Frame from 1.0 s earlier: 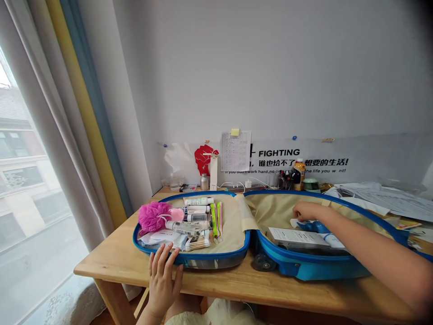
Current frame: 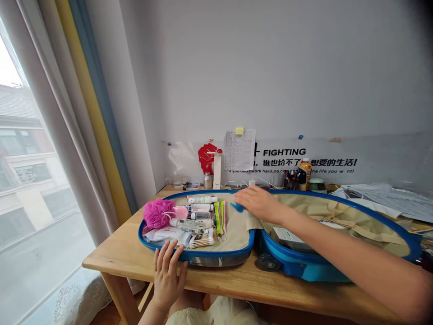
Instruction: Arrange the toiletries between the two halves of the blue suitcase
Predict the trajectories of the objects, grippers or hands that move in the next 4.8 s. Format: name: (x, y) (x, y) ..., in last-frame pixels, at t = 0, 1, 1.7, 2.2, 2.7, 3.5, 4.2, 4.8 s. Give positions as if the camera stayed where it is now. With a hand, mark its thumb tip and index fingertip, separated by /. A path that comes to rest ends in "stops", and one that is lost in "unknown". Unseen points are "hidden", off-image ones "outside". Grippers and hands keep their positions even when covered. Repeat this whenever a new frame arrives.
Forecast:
blue tube: (238, 207) (229, 219) stops
toothpaste tube: (308, 225) (308, 225) (293, 192) (220, 207) (219, 210) (218, 216) stops
long white box: (290, 237) (290, 237) (290, 237) hidden hidden (305, 238) (254, 196) (183, 207)
right hand: (242, 202)/(235, 202) (292, 214)/(293, 210) (288, 195)/(290, 192) (220, 210)/(215, 212) unknown

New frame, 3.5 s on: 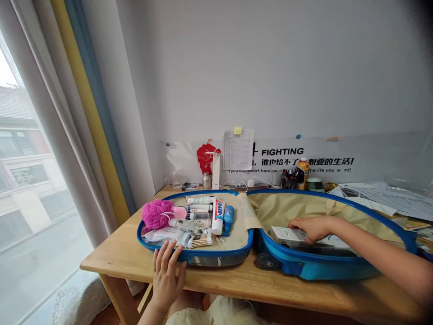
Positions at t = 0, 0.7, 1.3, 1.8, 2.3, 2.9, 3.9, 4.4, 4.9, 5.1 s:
long white box: (303, 237) (253, 196) (185, 207) (189, 212) stops
black cylindrical bottle: hidden hidden hidden hidden hidden (276, 198) (179, 228) (183, 227) stops
right hand: (308, 242)/(291, 230) (260, 197)/(250, 186) (189, 211)/(190, 207) (234, 199)/(230, 194) unknown

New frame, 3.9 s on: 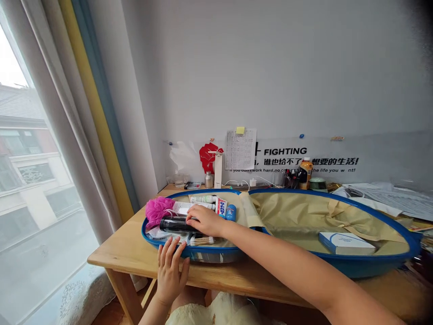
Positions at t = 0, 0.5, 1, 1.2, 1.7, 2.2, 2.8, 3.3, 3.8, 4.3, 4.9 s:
blue and white box: (346, 243) (346, 243) (344, 244) (335, 236) (224, 189) (198, 199) (162, 200) stops
blue suitcase: (267, 232) (267, 232) (267, 232) (267, 232) (267, 232) (267, 232) (267, 232) (267, 232) (262, 230) (235, 228) (213, 226)
left hand: (183, 256)/(184, 241) (184, 256)/(184, 241) (183, 256)/(185, 241) (183, 256)/(185, 241) (183, 256)/(185, 241) (183, 256)/(185, 241) (184, 256)/(185, 240) (199, 251)/(202, 241) (198, 246)/(196, 241) (169, 245)/(167, 240) (141, 245)/(140, 240)
right hand: (189, 219)/(187, 221) (336, 238)/(314, 233) (342, 241)/(330, 236) (339, 237)/(324, 228) (226, 196)/(225, 182) (198, 200)/(199, 197) (287, 220)/(278, 218) (326, 265)/(327, 255) (318, 263)/(331, 263) (283, 255)/(292, 259) (251, 251)/(250, 247)

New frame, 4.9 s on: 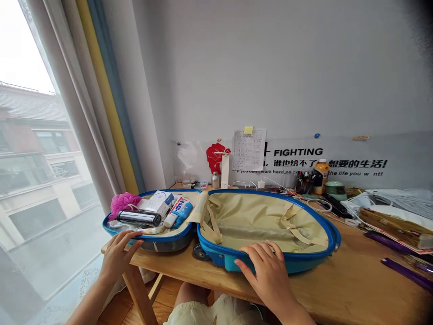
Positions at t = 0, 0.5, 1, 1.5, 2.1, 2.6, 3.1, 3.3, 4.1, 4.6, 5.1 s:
long white box: (152, 207) (152, 207) (152, 207) (152, 207) (152, 207) (152, 207) (155, 207) (155, 207) (208, 185) (245, 230) (247, 237)
black cylindrical bottle: (139, 218) (139, 218) (142, 217) (227, 209) (253, 250) stops
left hand: (139, 239)/(140, 234) (129, 218)/(137, 210) (138, 219)/(140, 211) (215, 217)/(217, 200) (241, 257)/(247, 248) (227, 212)/(230, 208) (144, 207)/(156, 200) (147, 206)/(157, 201) (198, 193)/(204, 178) (239, 237)/(247, 220) (243, 240)/(246, 227)
right hand: (241, 255)/(241, 251) (304, 259)/(296, 239) (305, 261)/(297, 241) (305, 261)/(296, 241) (304, 261)/(296, 243) stops

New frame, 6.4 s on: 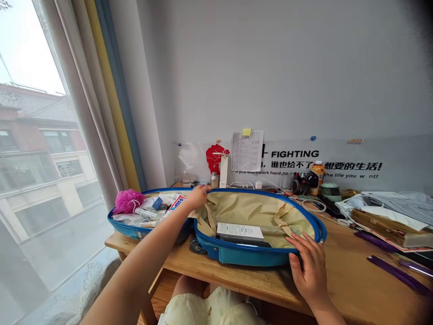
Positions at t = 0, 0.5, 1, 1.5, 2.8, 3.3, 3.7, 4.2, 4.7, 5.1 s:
blue and white box: (153, 204) (157, 202) (159, 199) (156, 195) (282, 230) (290, 236) (288, 239) (280, 238) stops
small clear bottle: (147, 214) (147, 214) (147, 214) (147, 214) (147, 214) (147, 214) (147, 214) (149, 213) (151, 212) (202, 190)
left hand: (204, 199)/(209, 192) (161, 206)/(159, 201) (157, 209)/(165, 196) (156, 200)/(158, 190) (284, 241)/(283, 220) (286, 243)/(301, 238) (287, 249)/(296, 244) (168, 202)/(175, 197) (142, 211)/(151, 206) (193, 195)/(196, 186)

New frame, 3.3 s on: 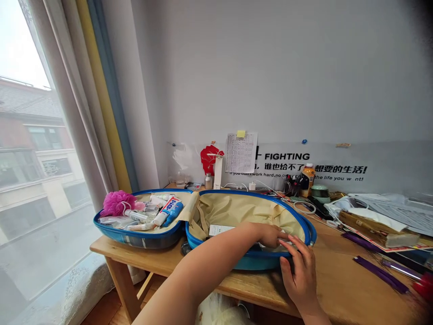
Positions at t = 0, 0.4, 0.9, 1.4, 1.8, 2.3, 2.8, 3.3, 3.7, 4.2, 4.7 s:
blue and white box: (281, 237) (279, 241) (271, 240) stops
small clear bottle: (137, 216) (137, 216) (139, 215) (141, 215) (194, 191) (221, 220) stops
pale cream tube with white cap: (161, 197) (161, 197) (161, 197) (161, 197) (161, 197) (161, 197) (161, 197) (163, 194) (165, 192) (167, 189) (220, 187)
left hand: (278, 244)/(292, 239) (278, 251)/(287, 246) (159, 203)/(167, 198) (132, 214)/(142, 208) (186, 196)/(189, 188) (215, 223)/(216, 216) (218, 215)/(222, 211) (173, 193)/(172, 188) unknown

